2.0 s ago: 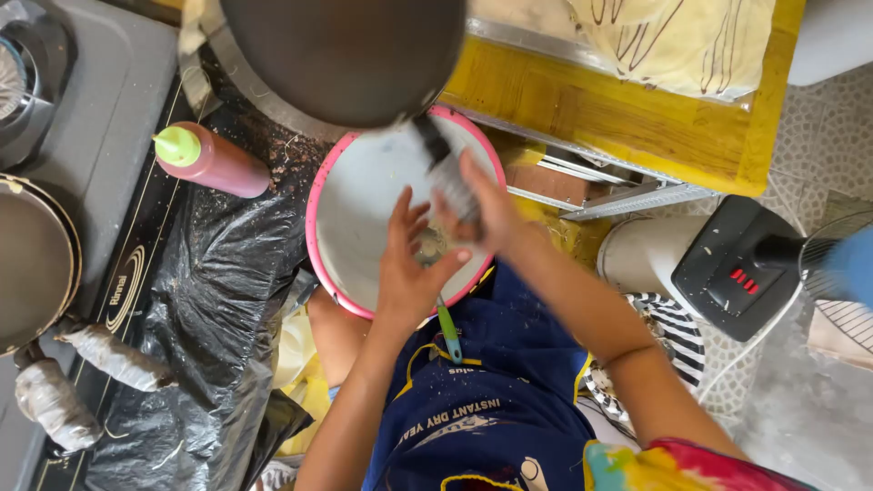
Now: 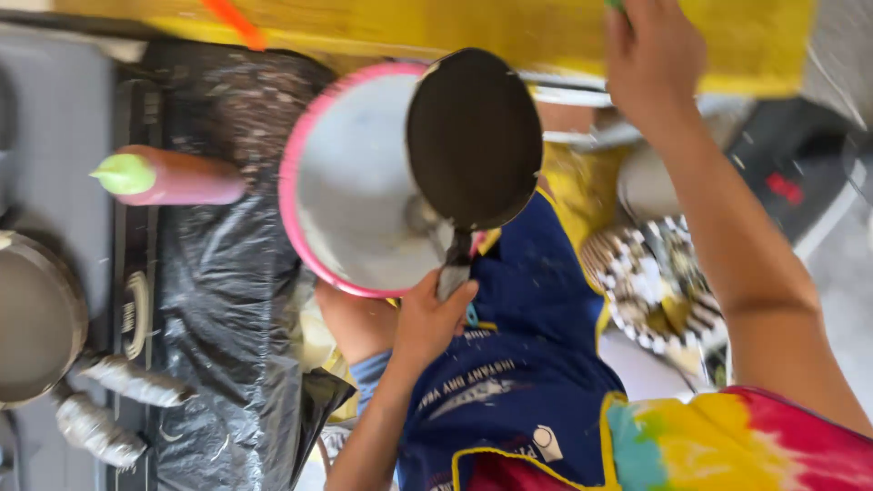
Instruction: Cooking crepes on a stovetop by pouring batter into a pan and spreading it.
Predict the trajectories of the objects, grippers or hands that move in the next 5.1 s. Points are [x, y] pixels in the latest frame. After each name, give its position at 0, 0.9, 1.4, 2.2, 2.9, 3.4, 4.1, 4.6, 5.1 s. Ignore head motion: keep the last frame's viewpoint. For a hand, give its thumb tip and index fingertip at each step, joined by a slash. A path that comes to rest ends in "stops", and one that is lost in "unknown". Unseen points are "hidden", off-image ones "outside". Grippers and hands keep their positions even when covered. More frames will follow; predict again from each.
black frying pan with wrapped handle: [473, 139] [685, 293] [666, 283] [39, 451] [316, 268] [403, 257] [233, 299] outside [79, 385]
squeeze bottle with green cap: [170, 179] [170, 179] [170, 179] [170, 179] [394, 257] [493, 236] [340, 183] [185, 252] [185, 252]
green cleaning brush: [615, 5] [710, 350] [693, 282] hidden hidden hidden hidden hidden hidden
left hand: [472, 285]/[463, 295] [634, 343]/[611, 341] [616, 347]/[590, 345] outside [373, 388]/[377, 406] [425, 374]/[424, 388] [326, 434]/[340, 431] outside outside/[316, 484]
right hand: [615, 15]/[620, 13] [714, 404]/[709, 377] [699, 358]/[706, 320] [344, 33]/outside [371, 327]/[358, 243] [467, 274]/[477, 221] [315, 228]/[296, 146] [181, 328]/[152, 233] [496, 466]/[487, 473]

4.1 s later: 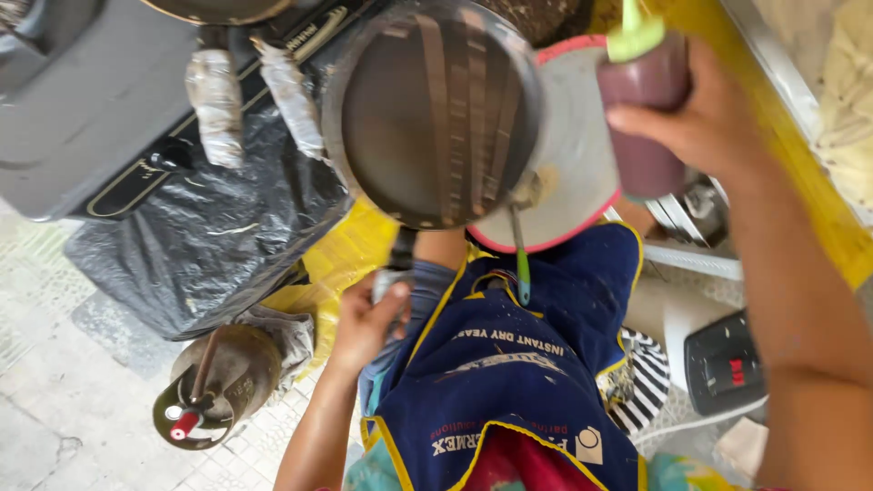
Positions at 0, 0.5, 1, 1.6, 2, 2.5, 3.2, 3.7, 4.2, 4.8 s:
black frying pan with wrapped handle: [432, 112] [71, 115] [389, 51] [442, 102] [459, 150] [466, 165] [548, 149] [574, 151] [533, 147] [575, 131]
squeeze bottle with green cap: [644, 106] [408, 34] stops
metal ladle with green handle: [518, 235] [518, 235] [518, 235] [518, 235] [566, 217] [543, 226] [666, 254] [682, 221] [699, 175] [638, 238]
left hand: [404, 286]/[407, 294] [285, 341]/[299, 328] [409, 321]/[412, 317] [435, 291]/[433, 295] [431, 307]/[422, 321] [430, 309]/[422, 326] [468, 262]/[437, 266] [509, 236]/[487, 262] [471, 277]/[480, 291] [518, 277]/[520, 294]
right hand: [615, 120]/[656, 51] [415, 92]/outside [787, 375]/[728, 382] [549, 279]/[574, 269] [589, 256]/[592, 252] [566, 268]/[563, 245] [737, 322]/[721, 278] [739, 320]/[759, 264] [707, 268]/[776, 227] [714, 340]/[727, 298]

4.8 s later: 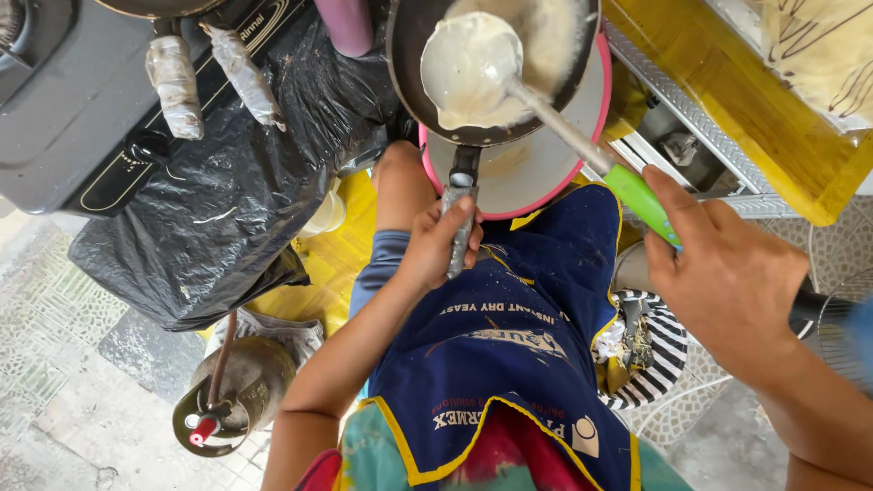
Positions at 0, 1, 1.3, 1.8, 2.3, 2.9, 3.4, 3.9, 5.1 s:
black frying pan with wrapped handle: [491, 48] [559, 127] [575, 100] [603, 115] [535, 104] [584, 132] [586, 150] [560, 141] [540, 118]
metal ladle with green handle: [559, 128] [626, 137] [682, 144] [658, 115] [652, 132] [539, 190] [550, 185] [560, 173] [545, 172]
left hand: [468, 200]/[477, 221] [477, 203]/[460, 221] [465, 204]/[447, 221] [497, 229]/[493, 242] [468, 217]/[447, 229] [474, 217]/[456, 204] [483, 225]/[469, 206] [465, 221]/[452, 203] [458, 209]/[439, 195]
right hand: [656, 220]/[654, 170] [638, 227]/[652, 192] [690, 243]/[715, 209] [686, 216]/[700, 165] [670, 222]/[685, 190] [539, 234]/[542, 213] [541, 226]/[555, 202] [555, 225]/[566, 199] [553, 221]/[554, 202]

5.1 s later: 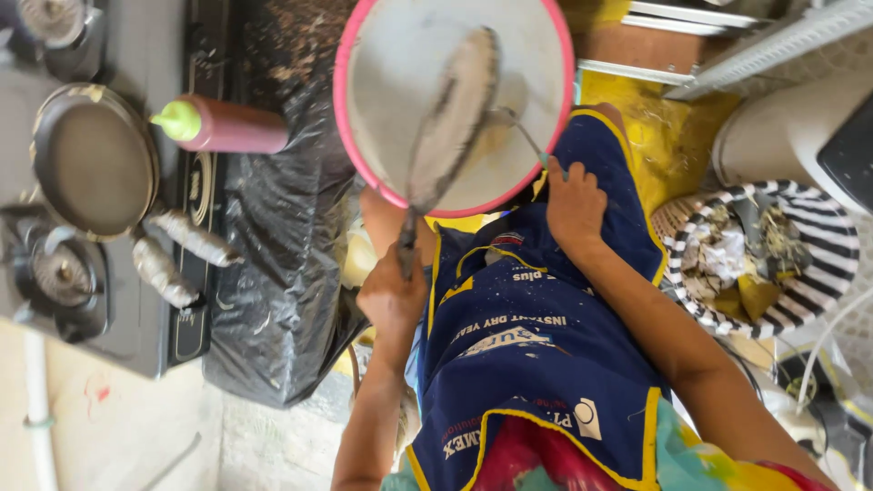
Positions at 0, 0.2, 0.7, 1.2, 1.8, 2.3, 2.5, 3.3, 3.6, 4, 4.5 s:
black frying pan with wrapped handle: [453, 120] [437, 119] [8, 56] [90, 60] [120, 103] [120, 103] [120, 103] hidden hidden hidden hidden
black frying pan with wrapped handle: [94, 165] [94, 165] [94, 165] [94, 165] [94, 165] [119, 167] [114, 179] [489, 140] [464, 137] [267, 193] [233, 232]
squeeze bottle with green cap: [225, 125] [225, 125] [225, 125] [225, 125] [225, 125] [218, 121] [231, 107] [531, 217] [532, 222] [330, 97] [275, 133]
metal ladle with green handle: [527, 136] [520, 129] [520, 126] [514, 147] [511, 147] [463, 155] [446, 158] stops
left hand: [421, 250]/[398, 246] [437, 248]/[426, 245] [63, 65]/[116, 79] [80, 56]/[123, 59] [57, 137]/[94, 190] [177, 257]/[179, 266] [152, 262]/[162, 285] [455, 272]/[454, 280] [438, 275]/[435, 292] [323, 335]/[330, 347] [311, 362]/[321, 371]
right hand: [560, 184]/[552, 161] [562, 182]/[554, 157] [559, 182]/[560, 149] [554, 190]/[562, 166] [539, 190]/[559, 151] [240, 173]/[202, 80] [234, 136]/[225, 85] [511, 226]/[517, 154] [514, 245]/[541, 178] [347, 99]/[338, 24] [274, 133]/[248, 102]

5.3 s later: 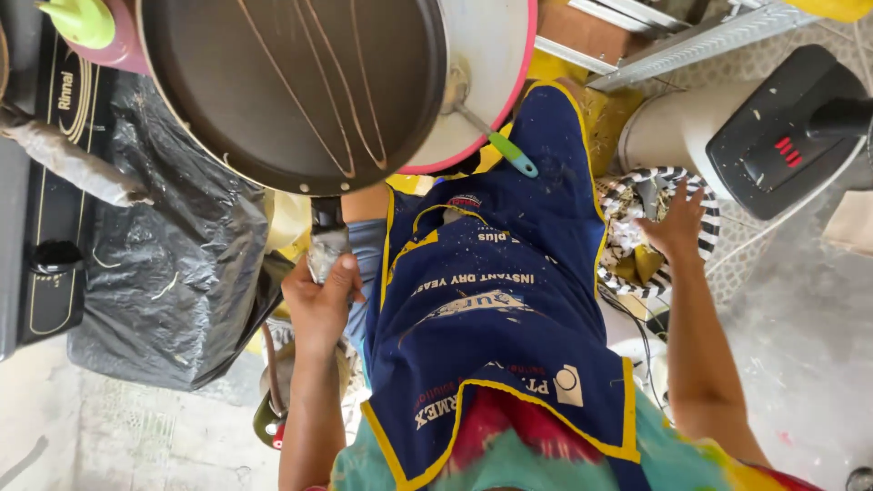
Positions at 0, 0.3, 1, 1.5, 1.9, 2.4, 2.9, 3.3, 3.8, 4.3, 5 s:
black frying pan with wrapped handle: [293, 65] [284, 85] [271, 132] [251, 161] [228, 161] [342, 73] [363, 67] [330, 99] [328, 66] [320, 48] [391, 136]
metal ladle with green handle: [482, 125] [473, 114] [477, 63] [446, 124] [411, 132] [517, 91] [488, 107] [455, 58] [396, 97] [389, 160] [427, 160]
left hand: [352, 253]/[352, 277] [350, 256]/[353, 277] [337, 292]/[337, 311] [327, 313]/[326, 335] [322, 317]/[321, 341] [355, 231]/[332, 253] [367, 188]/[367, 216] [329, 226]/[353, 253] [405, 239]/[417, 252] [402, 232]/[404, 241] [373, 236]/[388, 265]
right hand: [634, 221]/[685, 182] [490, 157]/[518, 132] [508, 92]/[490, 76] [471, 155]/[472, 147] [452, 154]/[436, 136] [617, 130]/[592, 86] [641, 166]/[604, 124] [622, 135]/[585, 92] [580, 146]/[562, 116] [619, 241]/[600, 190] [583, 190]/[557, 153]

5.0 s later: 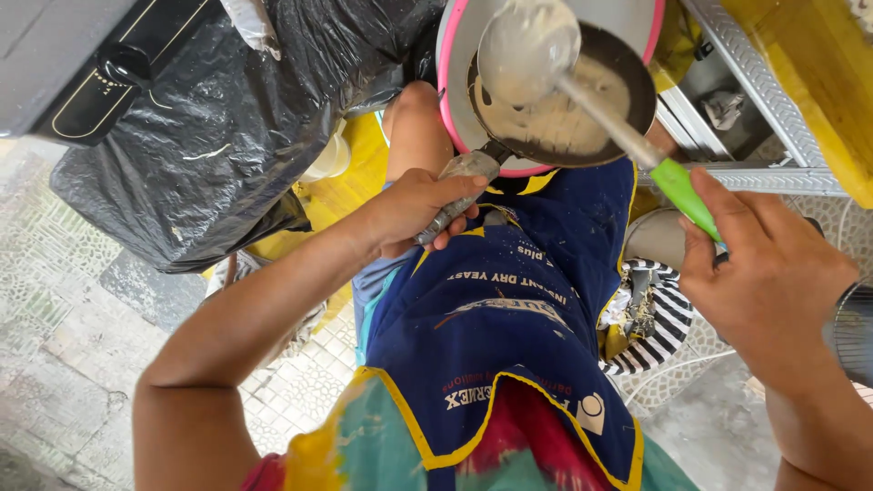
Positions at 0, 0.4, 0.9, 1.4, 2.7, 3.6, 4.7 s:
black frying pan with wrapped handle: [562, 95] [574, 117] [615, 77] [550, 95] [423, 40] [408, 50] [615, 49]
metal ladle with green handle: [607, 123] [611, 105] [644, 96] [681, 111] [558, 130] [526, 145] [654, 107]
left hand: [484, 179]/[473, 215] [481, 197]/[461, 220] [486, 199]/[478, 217] [464, 196]/[441, 215] [382, 232]/[371, 256] [384, 228]/[375, 249] [505, 198]/[483, 218]
right hand: [701, 214]/[699, 172] [682, 195]/[690, 159] [733, 209]/[732, 180] [708, 192]/[738, 156] [598, 186]/[583, 154] [536, 192]/[543, 171] [672, 235]/[706, 199]

